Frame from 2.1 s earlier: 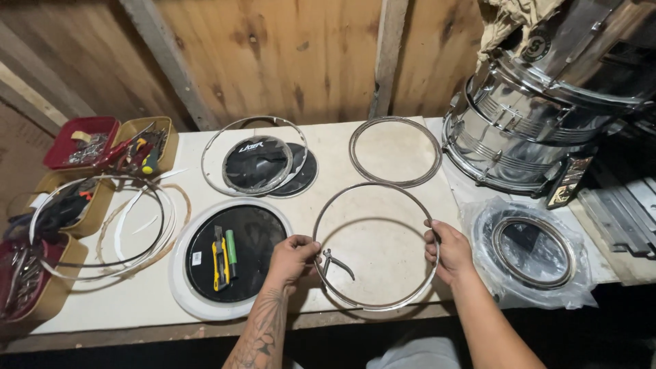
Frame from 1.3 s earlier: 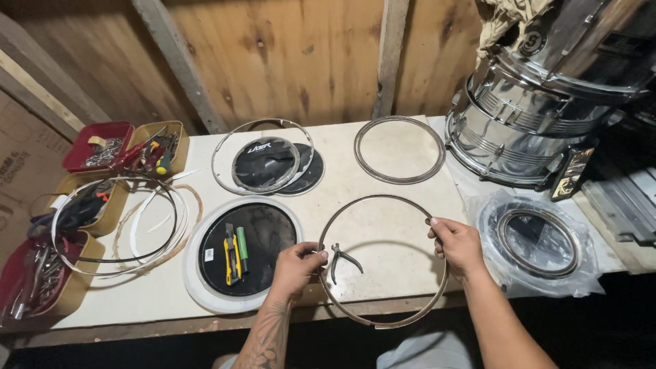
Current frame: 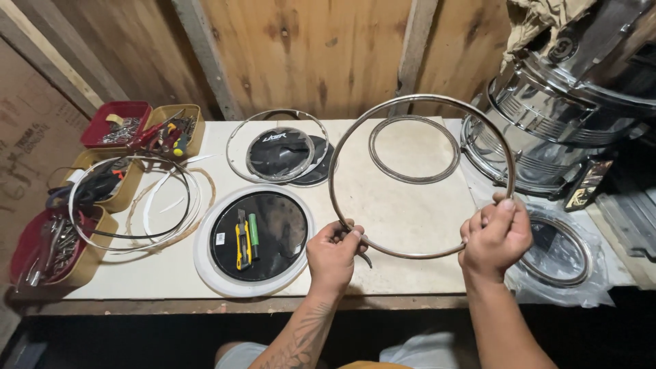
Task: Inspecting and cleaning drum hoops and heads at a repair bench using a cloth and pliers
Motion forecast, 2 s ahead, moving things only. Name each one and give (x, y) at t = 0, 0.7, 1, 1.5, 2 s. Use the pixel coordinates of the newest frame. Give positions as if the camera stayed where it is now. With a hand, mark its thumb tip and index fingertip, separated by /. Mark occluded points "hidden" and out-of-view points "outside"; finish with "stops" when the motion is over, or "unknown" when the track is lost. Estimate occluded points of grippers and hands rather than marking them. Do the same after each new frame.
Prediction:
large thin metal hoop: (422, 176) (421, 196) (427, 205) (427, 210) (432, 209)
left hand: (358, 232)/(353, 223) (350, 232)/(345, 217) (351, 237)/(348, 228) (353, 235)/(349, 226) (371, 256)/(366, 246)
right hand: (510, 202)/(494, 196) (495, 233)/(483, 226) (502, 235)/(492, 231) (497, 247)/(487, 242) (500, 215)/(493, 211)

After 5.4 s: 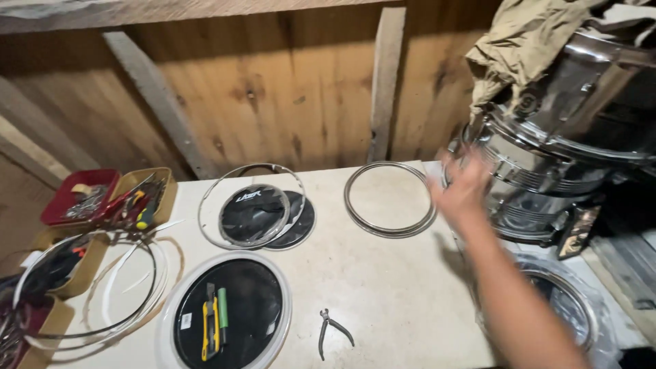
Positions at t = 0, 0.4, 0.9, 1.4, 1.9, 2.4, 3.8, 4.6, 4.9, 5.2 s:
beige cloth: (525, 49) (532, 26) (542, 16) (375, 35) (178, 293) (158, 266) (224, 317) (244, 326) (195, 325) (166, 321)
right hand: (434, 179)/(446, 163) outside (590, 3)/outside outside (210, 231)/(195, 208) (267, 266)/(190, 254) (259, 222)/(257, 216) (238, 252)/(228, 250) (212, 270)/(172, 294) (250, 329)/(202, 323)

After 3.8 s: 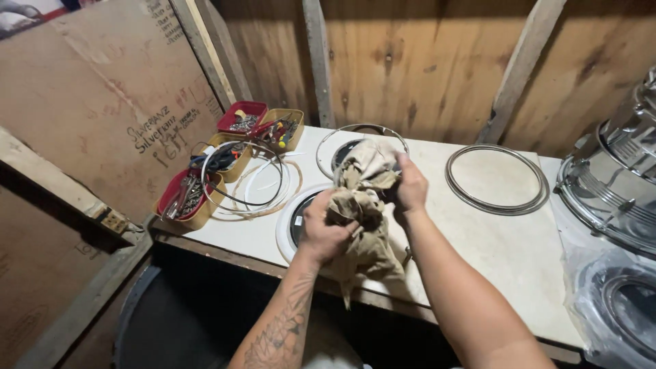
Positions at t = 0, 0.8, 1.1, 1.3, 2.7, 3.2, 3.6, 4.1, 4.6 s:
beige cloth: (364, 210) (383, 215) (356, 200) (331, 197) hidden hidden hidden hidden hidden
yellow utility knife: (321, 227) (321, 227) (321, 227) (321, 227) (321, 227) (321, 227) (321, 227) (321, 227) (326, 208)
green-handled tool: (332, 221) (332, 221) (332, 221) (332, 221) (332, 221) (332, 221) (332, 221) (332, 221) (332, 204)
left hand: (358, 219)/(347, 192) (393, 213)/(366, 181) (374, 187)/(360, 175) (356, 185)/(347, 170) unknown
right hand: (396, 156)/(391, 155) (385, 167)/(371, 169) (376, 166)/(347, 173) (386, 220)/(346, 210) unknown

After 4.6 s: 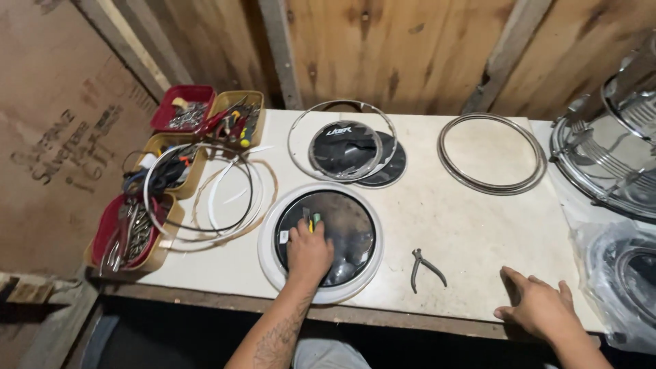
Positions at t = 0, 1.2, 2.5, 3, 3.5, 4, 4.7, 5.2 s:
small hoop with torn clear film: (345, 151) (351, 145) (444, 235) (448, 242) (449, 239) (446, 239) (441, 239) (436, 238)
yellow utility knife: (310, 222) hidden (303, 242) stops
green-handled tool: (318, 219) hidden (317, 235) stops
left hand: (331, 241)/(321, 226) (341, 157)/(335, 147) (412, 255)/(402, 241) (418, 257)/(408, 248) (416, 250)/(405, 244) (386, 245)/(380, 234) (296, 288)/(294, 279) (343, 316)/(337, 299)
right hand: (496, 313)/(505, 268) (499, 316)/(506, 263) (493, 252)/(486, 248) (499, 251)/(490, 247) (498, 249)/(491, 244) (502, 250)/(494, 241) (494, 253)/(489, 243) (494, 250)/(487, 243)

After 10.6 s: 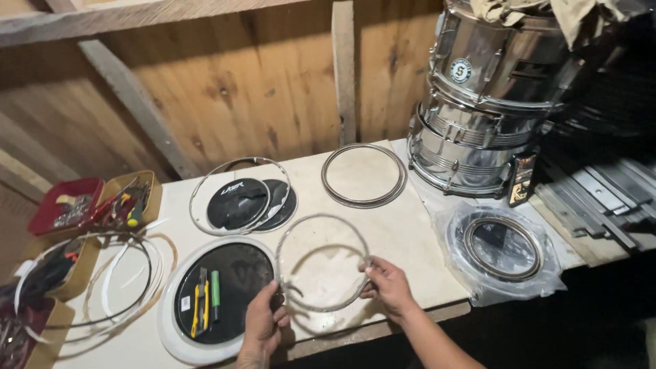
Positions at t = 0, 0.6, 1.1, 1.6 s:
small hoop with torn clear film: (322, 262) (230, 278) outside outside
small metal pliers: (290, 291) (206, 309) outside outside
black drum head with white rim: (220, 298) (220, 298) (220, 294) (202, 295)
left hand: (275, 282)/(274, 294) (206, 312)/(207, 318) outside outside
right hand: (365, 269)/(363, 260) (327, 293)/(324, 280) (264, 312)/(268, 315) (239, 321)/(246, 327)

